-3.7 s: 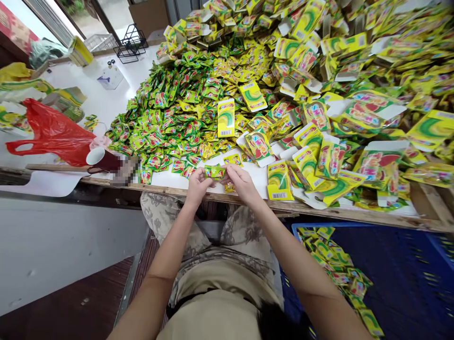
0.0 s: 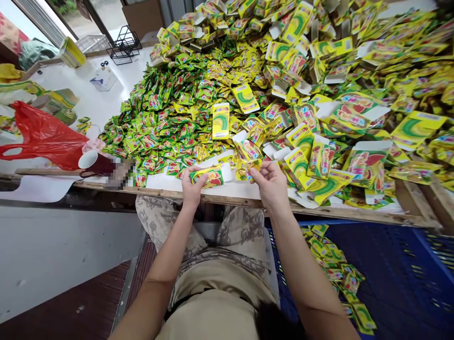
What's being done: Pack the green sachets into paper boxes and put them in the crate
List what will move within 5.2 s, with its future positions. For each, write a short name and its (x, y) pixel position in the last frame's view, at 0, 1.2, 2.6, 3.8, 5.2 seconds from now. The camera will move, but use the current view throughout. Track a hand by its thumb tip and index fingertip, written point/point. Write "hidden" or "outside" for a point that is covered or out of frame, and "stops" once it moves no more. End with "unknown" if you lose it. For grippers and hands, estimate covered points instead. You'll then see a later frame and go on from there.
yellow watermelon-print paper box: (208, 177) (213, 181) (213, 183) (212, 185) (226, 183)
small yellow sachet: (245, 171) (227, 173) (226, 176) hidden hidden
left hand: (206, 174)/(199, 171) (210, 178)/(204, 176) (214, 182)/(205, 178) (214, 185)/(203, 180) (226, 178)/(225, 181)
right hand: (250, 170)/(258, 169) (231, 174)/(232, 174) (228, 179)/(229, 180) (228, 184)/(222, 186) (233, 175)/(229, 177)

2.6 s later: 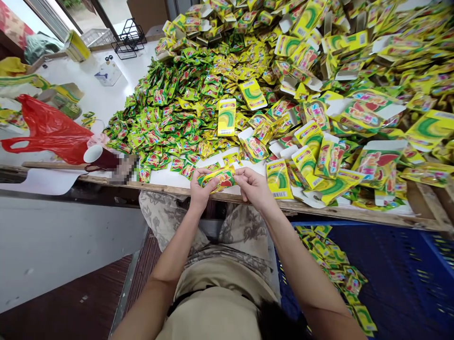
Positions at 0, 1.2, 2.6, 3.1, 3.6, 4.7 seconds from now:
yellow watermelon-print paper box: (217, 179) (217, 182) (230, 179) (233, 176) (234, 174) (230, 182)
left hand: (218, 179)/(210, 175) (218, 182)/(207, 176) (231, 174)/(230, 178) (235, 172)/(231, 167) (239, 179)/(232, 167) (237, 180)/(234, 171)
right hand: (233, 176)/(233, 177) (233, 181)/(226, 183) (238, 172)/(234, 174) (236, 176)/(234, 171) (237, 170)/(238, 167) (234, 179)/(230, 178)

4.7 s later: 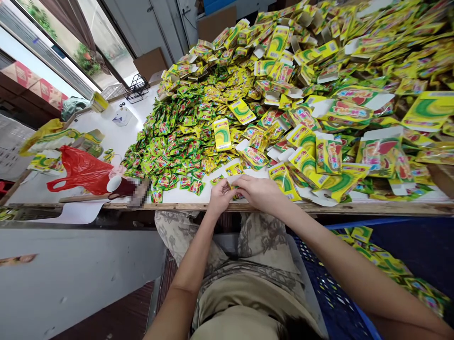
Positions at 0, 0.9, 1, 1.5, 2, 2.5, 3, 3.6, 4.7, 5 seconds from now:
yellow watermelon-print paper box: (235, 192) (241, 191) (243, 192) (241, 192) (243, 190) (243, 193) (244, 194) (244, 194) hidden hidden
left hand: (241, 190)/(237, 181) (232, 184)/(242, 181) (238, 187)/(242, 182) (239, 194)/(239, 188) (239, 185)/(239, 183) (240, 185)/(240, 184) (240, 190)/(242, 186) (240, 196)/(244, 190) (239, 193)/(233, 179) (224, 188)/(219, 178)
right hand: (238, 189)/(235, 188) (242, 184)/(245, 177) (242, 185)/(245, 178) (245, 191)/(245, 187) (245, 181)/(244, 183) (249, 186)/(244, 185) (250, 190)/(243, 188) (251, 193)/(241, 189) (352, 240)/(346, 228) (265, 193)/(261, 191)

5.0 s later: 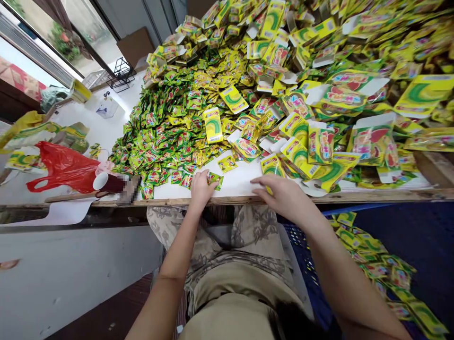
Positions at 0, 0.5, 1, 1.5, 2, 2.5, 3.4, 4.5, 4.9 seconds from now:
yellow watermelon-print paper box: (272, 170) (253, 179) (189, 183) (209, 178) (222, 185) (219, 183) (220, 184) (217, 186) (211, 186)
small green sachet: (216, 179) (216, 179) (216, 179) (219, 158) (223, 170) (216, 163) (220, 169) hidden hidden
left hand: (215, 181)/(210, 171) (240, 186)/(230, 170) (197, 178)/(192, 176) (215, 179)/(212, 173) (229, 184)/(224, 175) (226, 183)/(223, 173) (223, 182)/(220, 174) (219, 183)/(216, 173) (216, 187)/(214, 179)
right hand: (255, 186)/(251, 184) (252, 184)/(250, 179) (214, 178)/(210, 168) (220, 163)/(227, 157) (234, 172)/(227, 170) (224, 160)/(225, 156) (223, 169)/(226, 167) (229, 167)/(224, 158) (227, 161)/(227, 154)

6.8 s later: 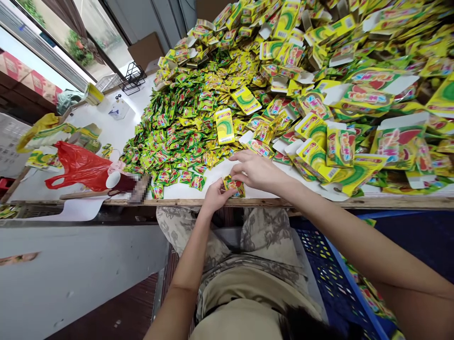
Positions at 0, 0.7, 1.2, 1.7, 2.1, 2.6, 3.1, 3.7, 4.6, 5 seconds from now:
left hand: (238, 190)/(235, 182) (238, 190)/(235, 183) (238, 191)/(236, 184) (231, 181)/(234, 180) (234, 174)/(233, 177) (231, 179)/(233, 175) (235, 182)/(236, 175) (232, 182)/(233, 175) (230, 177)/(236, 176) (222, 173)/(232, 176)
right hand: (235, 174)/(233, 177) (233, 173)/(236, 175) (233, 176)/(238, 176) (237, 174)/(236, 177) (244, 182)/(234, 179) (243, 179)/(242, 180) (244, 182)/(248, 184) (243, 171)/(239, 168) (232, 183)/(230, 180) (231, 182)/(229, 178)

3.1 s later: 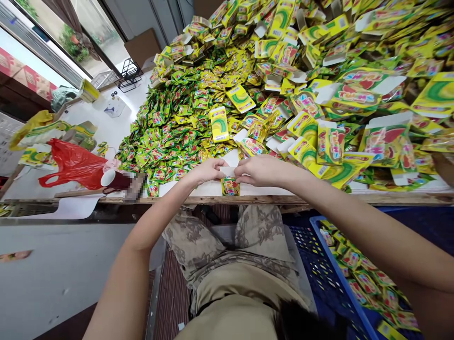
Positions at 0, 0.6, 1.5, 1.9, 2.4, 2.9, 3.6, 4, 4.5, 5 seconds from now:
left hand: (229, 180)/(230, 173) (226, 179)/(227, 173) (223, 175)/(230, 174) (216, 171)/(227, 174) (225, 180)/(226, 176) (233, 180)/(231, 173) stops
right hand: (238, 180)/(241, 182) (236, 169)/(233, 166) (226, 180)/(224, 178) (225, 180)/(224, 176) (224, 182)/(225, 176) (234, 179)/(228, 172) (235, 180)/(234, 178) (234, 178)/(234, 177) (236, 177)/(235, 178) (239, 181)/(235, 180)

